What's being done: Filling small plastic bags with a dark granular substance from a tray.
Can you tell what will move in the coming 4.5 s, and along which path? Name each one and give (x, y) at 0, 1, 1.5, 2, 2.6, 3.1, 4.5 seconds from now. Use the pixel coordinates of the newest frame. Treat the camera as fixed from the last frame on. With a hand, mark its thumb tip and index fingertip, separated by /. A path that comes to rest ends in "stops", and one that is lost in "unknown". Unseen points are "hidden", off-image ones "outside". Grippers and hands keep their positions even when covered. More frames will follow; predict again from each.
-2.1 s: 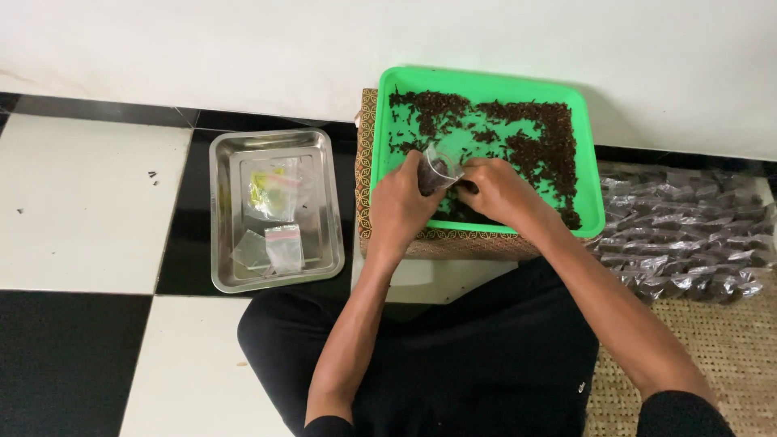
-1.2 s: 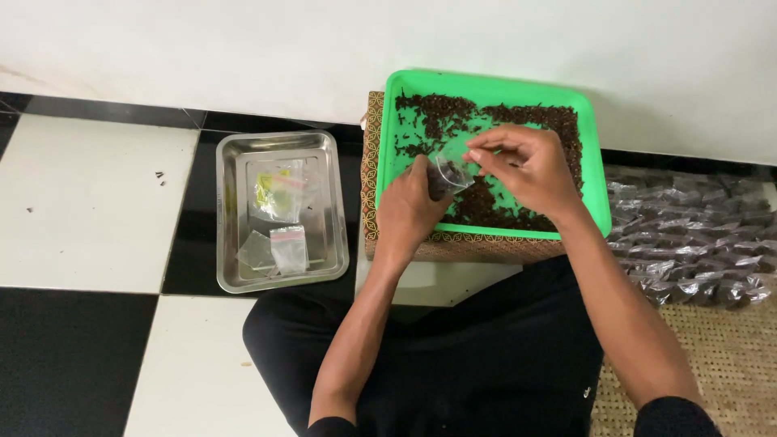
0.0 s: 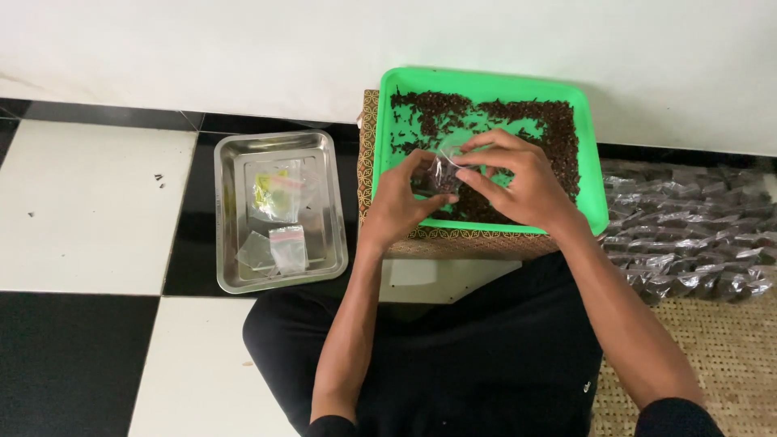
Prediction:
left hand: (450, 205)/(446, 163) (458, 203)/(445, 176) (460, 207)/(447, 178) (463, 207)/(447, 171) (455, 189)/(451, 171) (462, 183)/(453, 171) (454, 192)/(443, 148)
right hand: (462, 173)/(453, 163) (458, 175)/(451, 174) (457, 181)/(448, 167) (467, 176)/(458, 172) (466, 176)/(460, 176) (470, 179)/(458, 157) (465, 202)/(456, 181)

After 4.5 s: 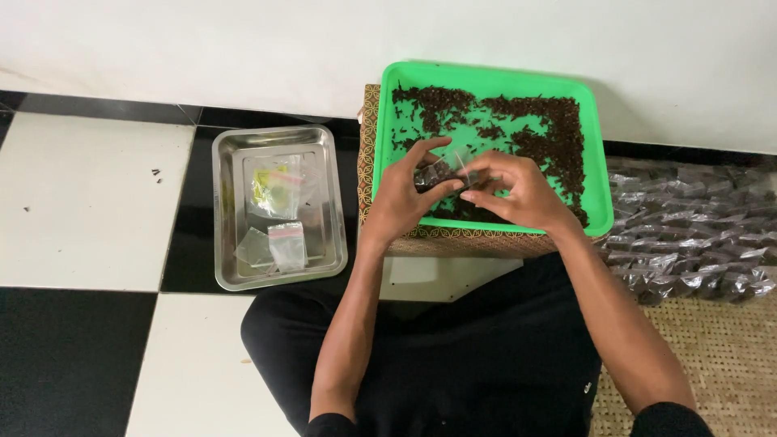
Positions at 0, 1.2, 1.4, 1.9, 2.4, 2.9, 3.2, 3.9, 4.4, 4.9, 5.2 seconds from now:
left hand: (457, 187)/(446, 142) (457, 186)/(447, 143) (456, 185)/(446, 142) (461, 185)/(454, 159) (461, 190)/(453, 157) (457, 183)/(460, 176) (453, 177)/(456, 168) (453, 203)/(445, 179) (454, 192)/(450, 167) (469, 196)/(455, 149) (456, 205)/(450, 155)
right hand: (468, 198)/(459, 177) (472, 197)/(472, 179) (470, 195)/(465, 169) (482, 174)/(481, 166) (468, 198)/(461, 179) (460, 205)/(455, 192) (452, 205)/(453, 193) (466, 196)/(465, 188) (486, 177)/(485, 173) (472, 174)/(468, 169) (475, 165)/(468, 162)

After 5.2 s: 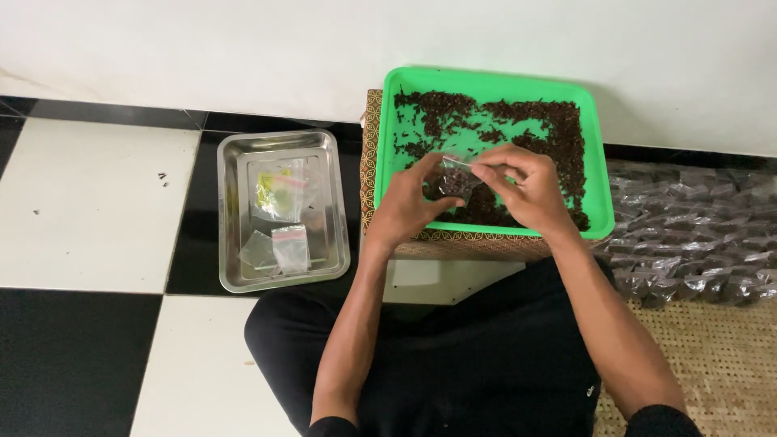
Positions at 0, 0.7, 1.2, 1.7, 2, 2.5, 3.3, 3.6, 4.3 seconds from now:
small clear zip bag filled with dark granules: (455, 178) (458, 188) (460, 187) (467, 189) stops
left hand: (460, 208)/(454, 158) (454, 177)/(453, 173) (455, 174)/(454, 171) (464, 178)/(464, 173) (464, 177)/(467, 177) (472, 177)/(471, 173) (466, 180)/(466, 178) stops
right hand: (478, 168)/(471, 165) (468, 178)/(466, 174) (467, 174)/(465, 171) (471, 178)/(467, 176) (471, 180)/(468, 177) (480, 177)/(477, 177) (479, 177)/(480, 177) (477, 180)/(480, 180) (478, 173)/(477, 172)

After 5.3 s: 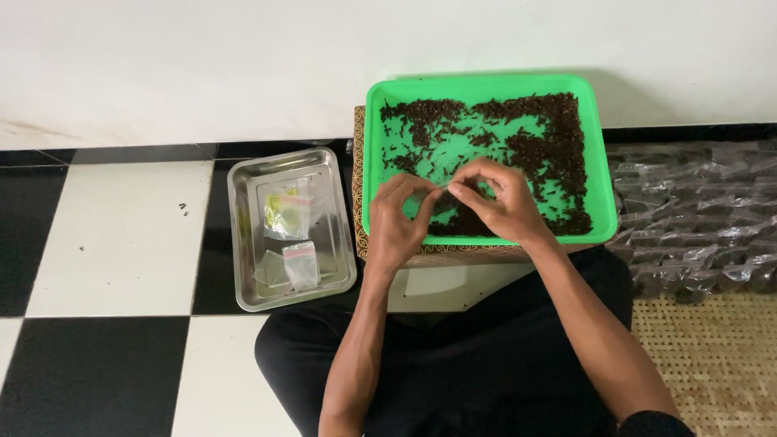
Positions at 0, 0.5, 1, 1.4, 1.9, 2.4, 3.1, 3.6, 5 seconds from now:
small clear zip bag filled with dark granules: (444, 202) (450, 194) (442, 201) (445, 204) (441, 191) (448, 198) (585, 269) (772, 315) outside
left hand: (439, 193)/(438, 193) (435, 189)/(431, 189) (428, 189)/(429, 186) (440, 195)/(437, 196) (470, 216)/(427, 160) (470, 224)/(444, 178) (595, 295)/(586, 264) outside/(765, 310) outside
right hand: (454, 190)/(450, 188) (464, 178)/(465, 178) (456, 192)/(454, 194) (455, 191)/(454, 195) (462, 180)/(461, 182) (475, 190)/(469, 193) (593, 261)/(600, 236) (774, 338)/outside outside

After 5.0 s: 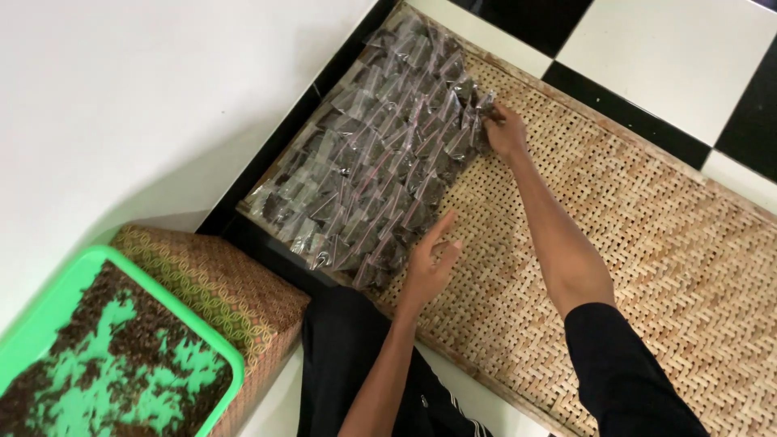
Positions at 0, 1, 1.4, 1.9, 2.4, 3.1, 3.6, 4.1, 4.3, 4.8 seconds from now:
left hand: (460, 241)/(455, 209) outside outside outside outside outside outside outside outside outside
right hand: (484, 118)/(493, 103) (112, 399)/(122, 381) outside outside outside outside outside outside outside outside

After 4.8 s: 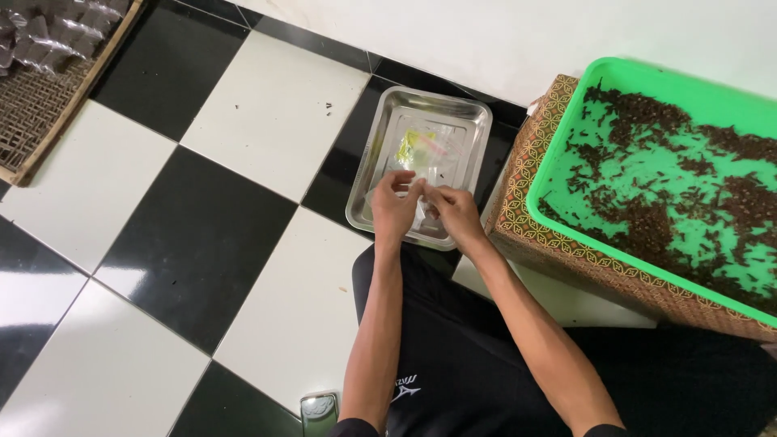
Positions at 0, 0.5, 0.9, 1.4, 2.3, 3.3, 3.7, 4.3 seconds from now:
empty small clear zip bag: (419, 204) (427, 213) (425, 213) (426, 208) (426, 212) (444, 236) (542, 295) outside
left hand: (424, 182)/(415, 176) (438, 190)/(425, 192) (431, 189)/(428, 191) (430, 185)/(435, 194) (429, 186)/(427, 196) (433, 227)/(429, 246) (520, 274)/(506, 295) (739, 395)/(707, 408)
right hand: (424, 188)/(417, 203) (417, 187)/(424, 201) (417, 199)/(419, 203) (424, 200)/(428, 201) (423, 197)/(426, 203) (449, 215)/(457, 228) (535, 269)/(529, 258) (740, 377)/(737, 359)

